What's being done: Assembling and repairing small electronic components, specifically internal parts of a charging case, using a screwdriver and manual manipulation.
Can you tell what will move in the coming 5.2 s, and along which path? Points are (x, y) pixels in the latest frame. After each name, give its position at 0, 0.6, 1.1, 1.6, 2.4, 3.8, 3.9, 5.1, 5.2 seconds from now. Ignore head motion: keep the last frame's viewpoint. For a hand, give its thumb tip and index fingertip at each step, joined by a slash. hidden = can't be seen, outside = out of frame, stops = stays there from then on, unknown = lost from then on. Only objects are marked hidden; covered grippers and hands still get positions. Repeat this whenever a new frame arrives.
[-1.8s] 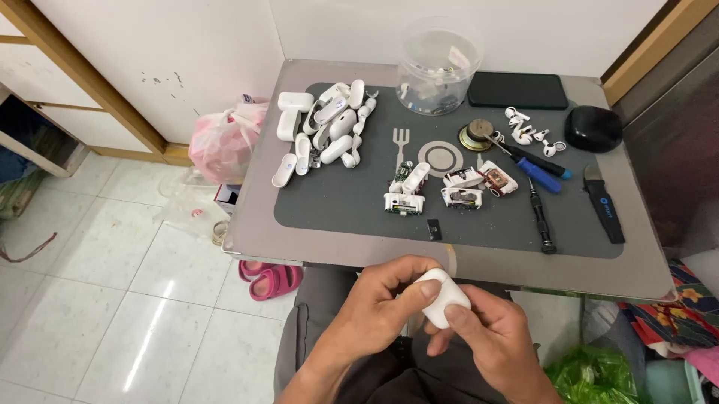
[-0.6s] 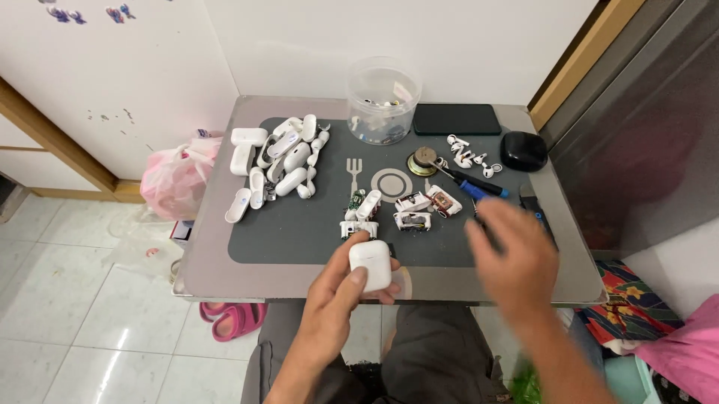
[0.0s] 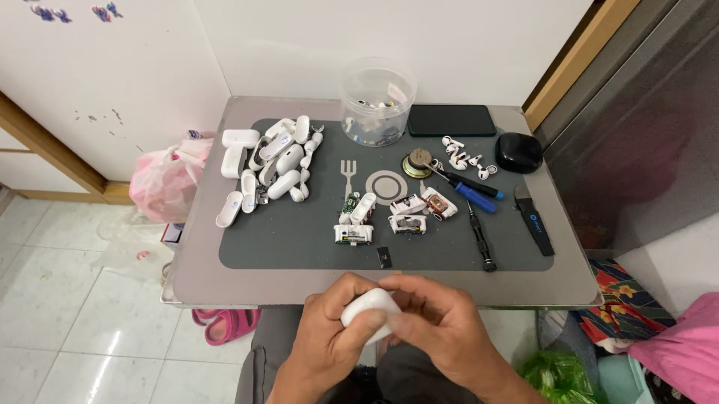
white earbud charging case shell: (370, 314) (372, 296) (373, 275) (356, 246) (364, 243) (346, 319) (342, 335) (375, 353) (379, 357)
blue-handled flat screwdriver: (470, 194) (470, 194) (465, 186) (478, 179) (476, 173) (421, 365) (414, 390) outside outside
left hand: (381, 309)/(379, 306) (367, 284)/(377, 286) (366, 280)/(386, 260) (343, 264)/(345, 244) (353, 233)/(362, 214) (319, 271)/(352, 293) (308, 285)/(347, 307) (365, 300)/(371, 324) (372, 304)/(375, 328)
right hand: (390, 318)/(378, 286) (443, 250)/(437, 220) (479, 198)/(475, 188) (493, 176)/(488, 174) (485, 173)/(484, 166) (418, 372)/(401, 342) (408, 399)/(392, 357) (417, 387)/(406, 370) (420, 385)/(405, 370)

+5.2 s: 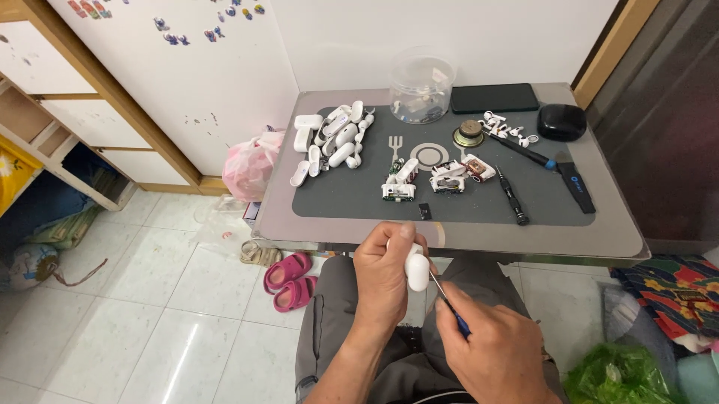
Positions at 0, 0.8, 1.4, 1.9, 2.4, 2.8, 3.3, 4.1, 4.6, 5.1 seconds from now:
white earbud charging case shell: (417, 267) (406, 263) (404, 264) (402, 362) outside (413, 368) (420, 345) (418, 347) stops
blue-handled flat screwdriver: (454, 312) (433, 307) (442, 298) (441, 390) outside (480, 392) (460, 334) (462, 383) (461, 373) (449, 387)
left hand: (411, 223)/(414, 246) (395, 225)/(400, 253) (409, 225)/(407, 248) (413, 319)/(405, 343) (448, 375)/(430, 397) (426, 340)/(431, 358) (425, 339)/(430, 332) (415, 338)/(426, 338) (413, 342)/(427, 344) (413, 340)/(426, 337)
right hand: (453, 301)/(440, 288) (429, 299)/(427, 305) (429, 294)/(428, 308) (433, 393)/outside outside (452, 401)/(445, 362) (439, 332)/(439, 341) (454, 383)/outside (441, 355)/(432, 352) (443, 386)/outside

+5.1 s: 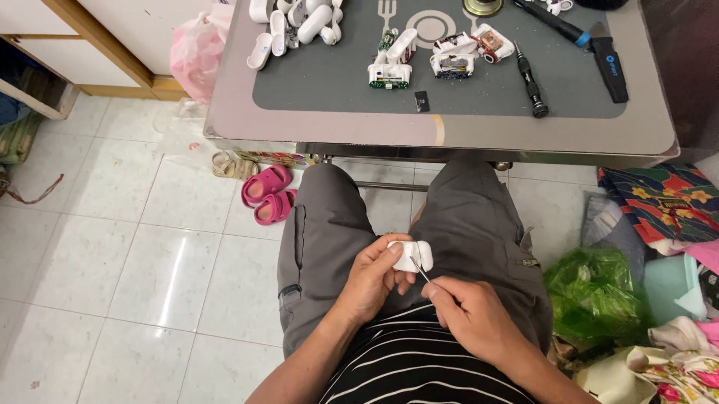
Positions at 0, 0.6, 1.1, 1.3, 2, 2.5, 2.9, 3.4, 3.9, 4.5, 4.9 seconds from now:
white earbud charging case shell: (406, 256) (405, 255) (405, 255) (404, 254) (400, 248) (405, 261) (389, 253) (277, 75) (277, 85) stops
white charging case insert with lid and wiring: hidden hidden hidden hidden hidden (424, 255) (449, 248) (457, 236) (436, 248) (424, 233) (421, 234)
blue-handled flat screwdriver: (435, 288) (434, 288) (433, 288) (441, 300) (425, 273) (452, 264) (472, 277) (488, 273) (478, 250) (447, 281) (447, 279)
left hand: (400, 245)/(414, 242) (399, 243)/(413, 242) (399, 244)/(413, 243) (407, 251)/(414, 242) (410, 251)/(399, 235) (414, 262)/(416, 249) (390, 241)/(393, 233) (288, 77)/(267, 50) (449, 244)/(468, 241) (414, 221)/(426, 193) (411, 220)/(429, 203)
right hand: (430, 288)/(427, 310) (434, 287)/(423, 307) (433, 286)/(423, 308) (434, 283)/(423, 304) (420, 266)/(426, 291) (424, 266)/(431, 251) (462, 253)/(450, 268) (469, 242)/(455, 257) (453, 253)/(445, 264) (452, 288)/(435, 299) (449, 287)/(433, 292)

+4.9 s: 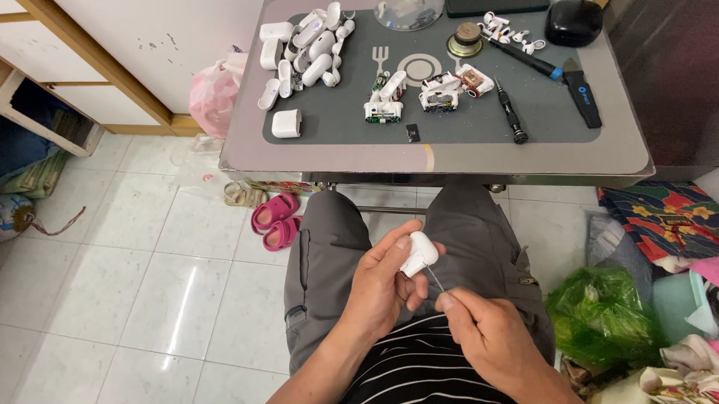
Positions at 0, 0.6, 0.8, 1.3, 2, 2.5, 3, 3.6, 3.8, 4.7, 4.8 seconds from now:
white charging case insert with lid and wiring: (418, 254) (420, 266) (410, 260) (413, 261) (395, 247) (419, 286) (430, 281) (449, 292) (446, 292) (431, 288) (430, 298)
blue-handled flat screwdriver: (446, 297) (453, 301) (449, 299) (442, 297) (476, 283) (457, 310) (459, 313) (475, 319) (473, 319) (469, 325) (462, 328)
left hand: (408, 240)/(424, 225) (422, 251)/(425, 245) (414, 242)/(414, 243) (428, 248)/(418, 245) (398, 226)/(398, 233) (417, 261)/(421, 261) (425, 245)/(409, 282) (388, 231)/(390, 255) (383, 228)/(398, 249) (409, 265)/(429, 238) (417, 272)/(452, 249)
right hand: (448, 305)/(434, 310) (448, 303)/(461, 328) (446, 305)/(467, 331) (441, 298)/(458, 327) (456, 276)/(448, 273) (432, 289)/(425, 289) (437, 288)/(429, 285) (444, 293)/(442, 295) (450, 290)/(437, 288) (440, 294)/(425, 281) (429, 294)/(418, 293)

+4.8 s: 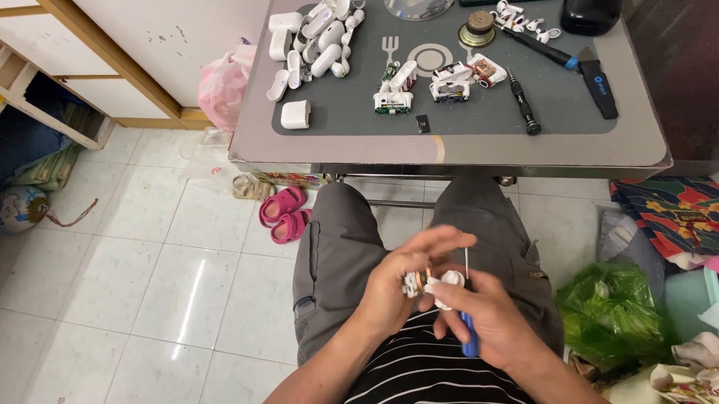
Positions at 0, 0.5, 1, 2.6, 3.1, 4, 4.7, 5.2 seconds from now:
white earbud charging case shell: (295, 114) (295, 114) (295, 114) (296, 80) (324, 59) (369, 25) stops
white charging case insert with lid and wiring: (437, 286) (450, 281) (458, 267) hidden hidden (376, 3) stops
blue-handled flat screwdriver: (469, 318) (473, 306) (479, 300) hidden (613, 153) (610, 141) (613, 36) (579, 65)
left hand: (424, 260)/(460, 238) (419, 239)/(440, 258) (436, 260)/(429, 247) (324, 95)/(320, 85) (392, 24)/(386, 24) (396, 19)/(395, 18) (410, 111)/(404, 91) (406, 98)/(401, 80)
right hand: (436, 284)/(425, 282) (440, 278)/(437, 272) (465, 254)/(454, 263) unknown

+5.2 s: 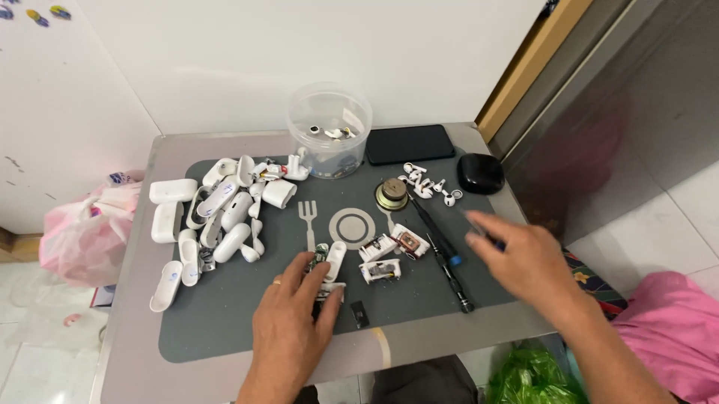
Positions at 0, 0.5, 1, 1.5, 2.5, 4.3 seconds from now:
blue-handled flat screwdriver: (490, 238) (463, 208) (436, 192) (458, 201) stops
black precision screwdriver: (454, 282) (454, 282) (454, 282) (454, 282) (509, 254) (528, 334)
green circuit board with white lid: (329, 261) (329, 261) (329, 261) (329, 261) (331, 261) (258, 356)
left hand: (337, 290)/(327, 267) (334, 292)/(328, 269) (329, 289)/(323, 268) (329, 286)/(322, 265) (334, 277)/(328, 251) (247, 353)/(252, 335)
right hand: (474, 239)/(468, 214) (455, 208)/(443, 195) (444, 199)/(430, 189) (446, 247)/(447, 231) (518, 274)/(508, 261) (587, 295)/(559, 304)

